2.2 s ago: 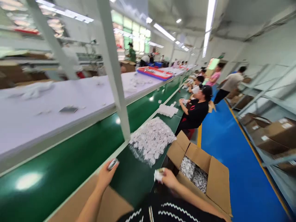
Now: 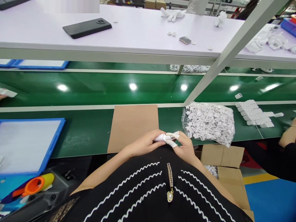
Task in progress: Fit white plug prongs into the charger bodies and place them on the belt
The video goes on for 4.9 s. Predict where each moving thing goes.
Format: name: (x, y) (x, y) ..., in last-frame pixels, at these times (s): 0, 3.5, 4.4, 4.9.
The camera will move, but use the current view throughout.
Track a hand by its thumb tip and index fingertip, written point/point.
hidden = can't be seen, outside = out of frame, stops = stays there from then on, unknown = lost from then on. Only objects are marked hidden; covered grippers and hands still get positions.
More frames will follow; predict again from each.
white charger body: (160, 138) hidden (166, 139) (165, 131)
white plug prong cap: (168, 138) hidden hidden (171, 130)
right hand: (169, 139)/(166, 134) (158, 140)/(160, 135) (166, 149)/(170, 145) (169, 131)/(174, 137)

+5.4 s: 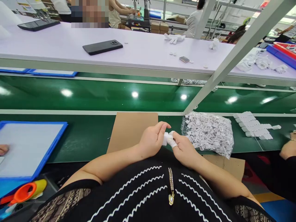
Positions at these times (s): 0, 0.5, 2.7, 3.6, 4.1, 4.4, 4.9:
white charger body: (166, 139) (156, 142) hidden hidden hidden (137, 109) (137, 109)
white plug prong cap: (170, 138) (162, 138) hidden hidden hidden (136, 107) (136, 107)
white charger body: hidden hidden (173, 112) (163, 144) (183, 147) (185, 146) (178, 146)
white plug prong cap: hidden hidden (192, 171) (182, 149) (193, 155) (198, 150) (188, 149)
left hand: (166, 125)/(170, 130) (157, 135)/(161, 137) (177, 113)/(174, 109) (167, 145)/(165, 139) (184, 156)/(182, 148) (188, 152)/(191, 145) (183, 154)/(188, 144)
right hand: (172, 143)/(174, 145) (159, 143)/(160, 143) (192, 168)/(192, 169) (182, 155)/(181, 144) (184, 160)/(184, 153) (197, 152)/(198, 145) (189, 152)/(190, 146)

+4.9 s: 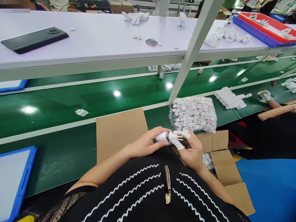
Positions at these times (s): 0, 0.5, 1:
white charger body: (162, 137) (163, 140) (161, 144)
white plug prong cap: (172, 137) (170, 139) (169, 143)
left hand: (168, 143)/(172, 133) (169, 146)/(173, 137) (165, 149)/(174, 132)
right hand: (174, 140)/(173, 134) (169, 142)/(170, 137) (165, 146)/(168, 142)

